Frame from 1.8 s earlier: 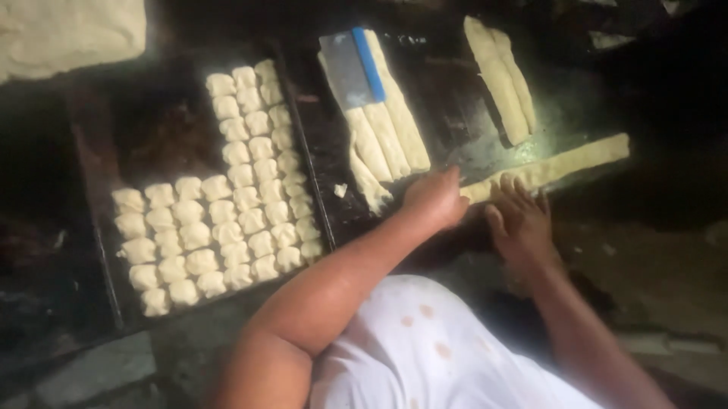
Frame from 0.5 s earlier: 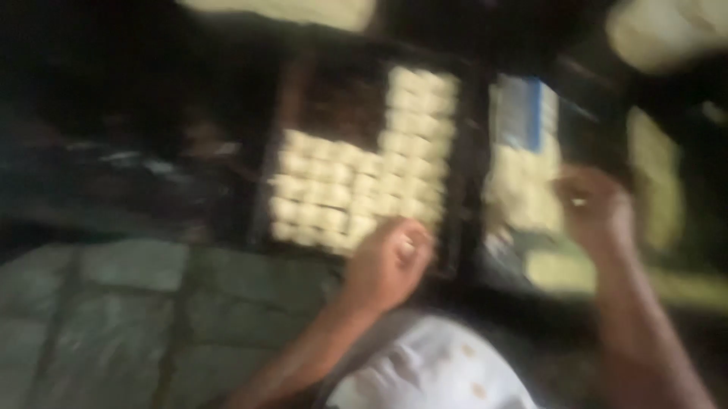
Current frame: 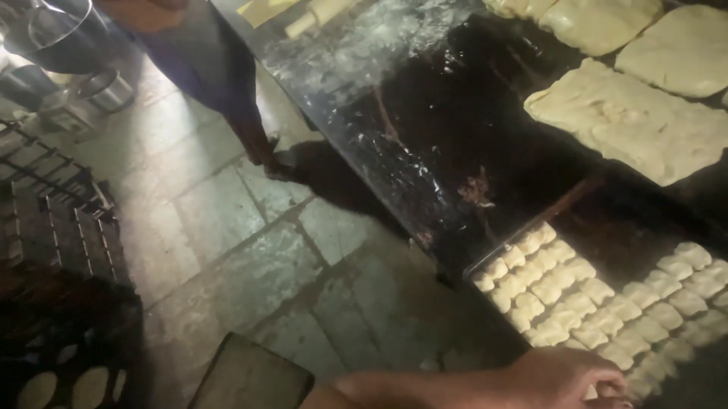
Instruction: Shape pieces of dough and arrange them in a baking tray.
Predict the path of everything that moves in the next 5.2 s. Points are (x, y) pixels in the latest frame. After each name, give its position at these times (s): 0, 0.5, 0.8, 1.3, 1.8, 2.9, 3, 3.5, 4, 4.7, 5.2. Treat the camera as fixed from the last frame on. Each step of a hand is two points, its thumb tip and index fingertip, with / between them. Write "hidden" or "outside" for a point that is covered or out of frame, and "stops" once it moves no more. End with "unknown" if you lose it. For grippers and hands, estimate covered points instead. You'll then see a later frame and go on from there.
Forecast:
left hand: outside/(607, 398) outside outside outside outside outside outside outside outside outside outside

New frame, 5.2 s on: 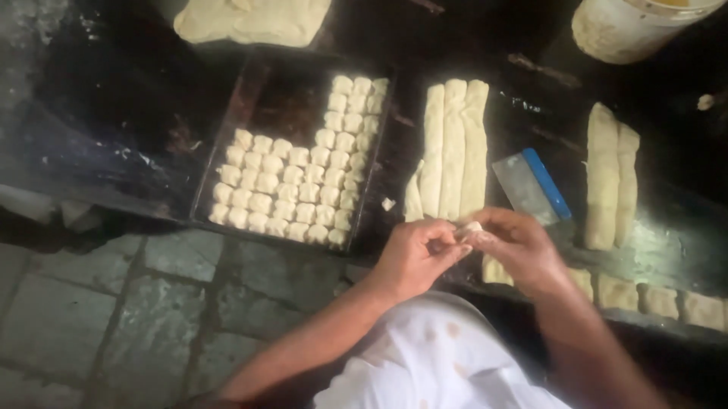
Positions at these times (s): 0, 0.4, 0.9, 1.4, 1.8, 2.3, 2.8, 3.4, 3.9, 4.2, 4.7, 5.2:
small dough piece: (468, 232) (453, 236) (446, 240) (443, 256) (443, 251) (325, 134) (336, 136) (336, 135) (302, 133) stops
small dough piece: (496, 270) hidden hidden hidden hidden hidden hidden (519, 274) (412, 215) (412, 186) (437, 228) (440, 244)
left hand: (463, 249)/(452, 249) (450, 243)/(463, 230) (438, 242)/(445, 232) (408, 227)/(408, 192) (321, 200)/(321, 178) (297, 175)/(293, 156) (340, 141)/(345, 133) (347, 144)/(348, 121) (414, 221)/(417, 210) (407, 195)/(404, 174) (430, 237)/(445, 224) (436, 234)/(453, 230)
right hand: (473, 231)/(466, 217) (459, 250)/(469, 237) (461, 245)/(452, 228) (455, 253)/(453, 247) (454, 252)/(451, 243) (334, 137)/(345, 129) (420, 158)/(418, 145) (532, 269)/(541, 256) (439, 236)/(440, 223) (414, 232)/(413, 216) (440, 225)/(447, 216) (449, 268)/(458, 249)

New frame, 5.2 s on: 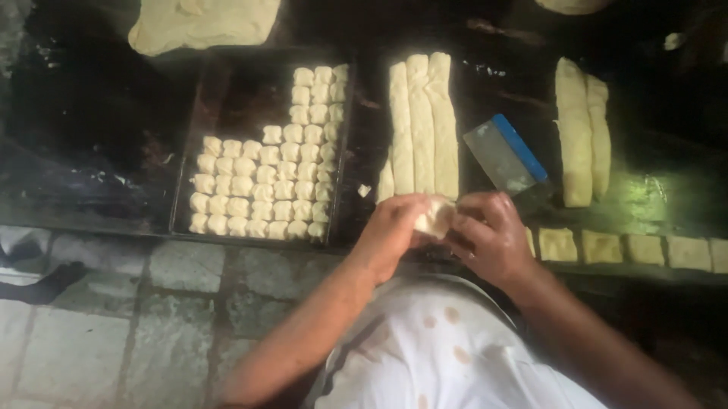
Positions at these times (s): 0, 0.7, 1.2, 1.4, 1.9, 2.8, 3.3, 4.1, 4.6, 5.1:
small dough piece: (433, 217) (471, 224) (456, 211) (469, 225) (441, 239) (290, 111) (309, 107) (290, 98) (292, 103) (292, 103)
small dough piece: hidden hidden hidden hidden hidden hidden hidden hidden (474, 228) (379, 141)
left hand: (426, 208)/(443, 201) (471, 239)/(467, 227) (460, 215)/(458, 199) (457, 225)/(460, 204) (411, 217)/(401, 181) (256, 160)/(248, 142) (303, 104)/(308, 98) (285, 111)/(283, 112) (415, 209)/(416, 197) (378, 150)/(371, 132)
right hand: (444, 239)/(450, 218) (474, 212)/(473, 205) (471, 233)/(476, 228) (474, 222)/(476, 217) (445, 232)/(444, 227) (300, 106)/(304, 95) (410, 141)/(406, 129) (576, 198)/(576, 191) (485, 234)/(487, 227) (400, 193)/(393, 177)

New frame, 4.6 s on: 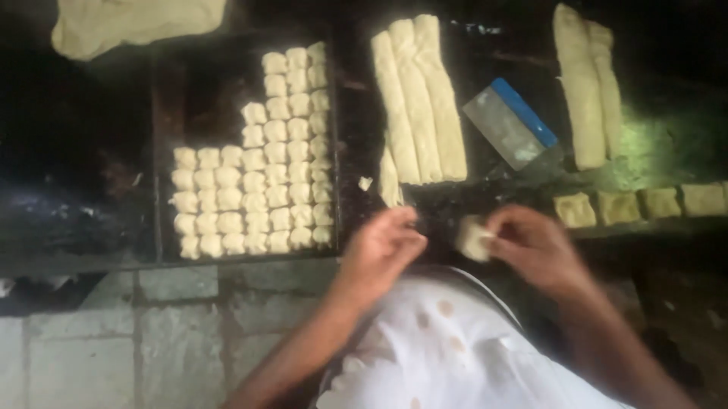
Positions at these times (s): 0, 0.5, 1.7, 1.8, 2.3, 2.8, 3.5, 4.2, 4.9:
small dough piece: (474, 237) (357, 160) (422, 208) (423, 216) (414, 225) (346, 213) (249, 112) hidden hidden
small dough piece: (574, 210) (574, 210) (574, 210) (574, 210) (574, 210) (574, 210) (574, 210) (574, 210) (360, 184)
thin dough strip: (389, 174) (389, 174) (389, 174) (389, 174) (389, 174) (389, 174) (389, 174) (389, 174) (385, 193)
left hand: (409, 232)/(407, 216) (357, 170)/(346, 150) (424, 209)/(432, 201) (418, 217)/(419, 197) (412, 234)/(409, 196) (339, 214)/(339, 199) (243, 139)/(238, 126) (265, 99)/(273, 91) (368, 195)/(364, 205)
right hand: (486, 242)/(487, 233) (388, 204)/(378, 188) (443, 227)/(440, 215) (441, 224)/(440, 213) (416, 210)/(424, 196) (344, 204)/(318, 190) (289, 88)/(277, 67) (625, 199)/(622, 184) (396, 219)/(396, 204)

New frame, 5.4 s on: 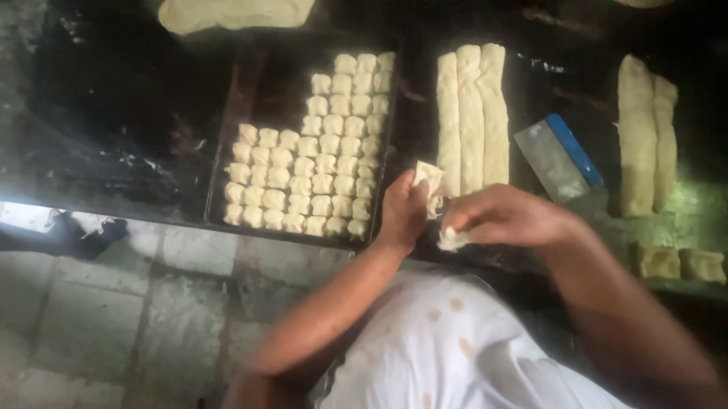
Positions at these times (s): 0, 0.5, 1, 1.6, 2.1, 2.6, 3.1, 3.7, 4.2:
small dough piece: (428, 182) (460, 201) (461, 203) (418, 201) (365, 186) (354, 87) (327, 68) stops
small dough piece: (657, 262) (657, 262) (657, 262) (657, 262) hidden hidden hidden (661, 260) (482, 231)
left hand: (425, 180)/(433, 179) (465, 215)/(465, 207) (443, 209)/(448, 198) (419, 209)/(427, 190) (367, 203)/(345, 165) (312, 189)/(314, 179) (315, 191)/(315, 185) (450, 214)/(454, 207) (481, 231)/(501, 225)
right hand: (467, 236)/(453, 229) (469, 199)/(469, 187) (470, 199)/(466, 190) (431, 235)/(430, 211) (375, 178)/(377, 173) (376, 74)/(382, 70) (426, 62)/(427, 64) (663, 277)/(665, 276) (489, 256)/(501, 228)

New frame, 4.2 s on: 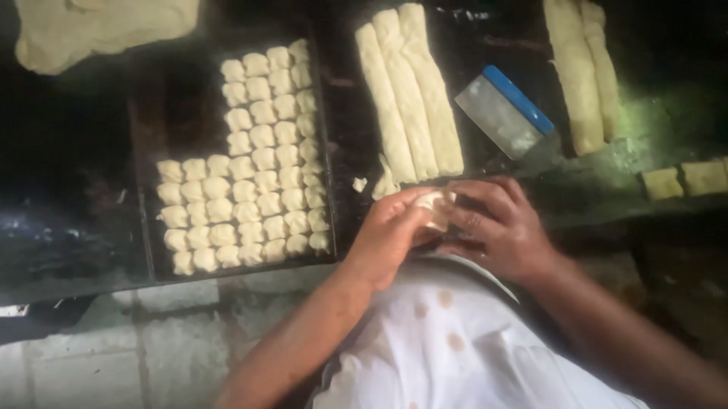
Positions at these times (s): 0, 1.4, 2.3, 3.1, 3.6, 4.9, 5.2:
small dough piece: (433, 209) (329, 220) (269, 132) (206, 143) stops
small dough piece: (662, 183) (662, 183) hidden (641, 190) (284, 175) (380, 193) (379, 202)
thin dough strip: (384, 180) (384, 180) (384, 180) (384, 180) (352, 189) hidden hidden
left hand: (429, 212)/(448, 201) (331, 232)/(321, 217) (251, 145)/(257, 125) (332, 163)/(334, 141) (306, 184)/(305, 165) (392, 202)/(398, 194) (381, 193)/(391, 184)
right hand: (439, 238)/(443, 210) (329, 221)/(309, 200) (349, 102)/(337, 92) (638, 205)/(643, 202) (363, 204)/(361, 190) (400, 191)/(399, 176) (398, 218)/(391, 198)

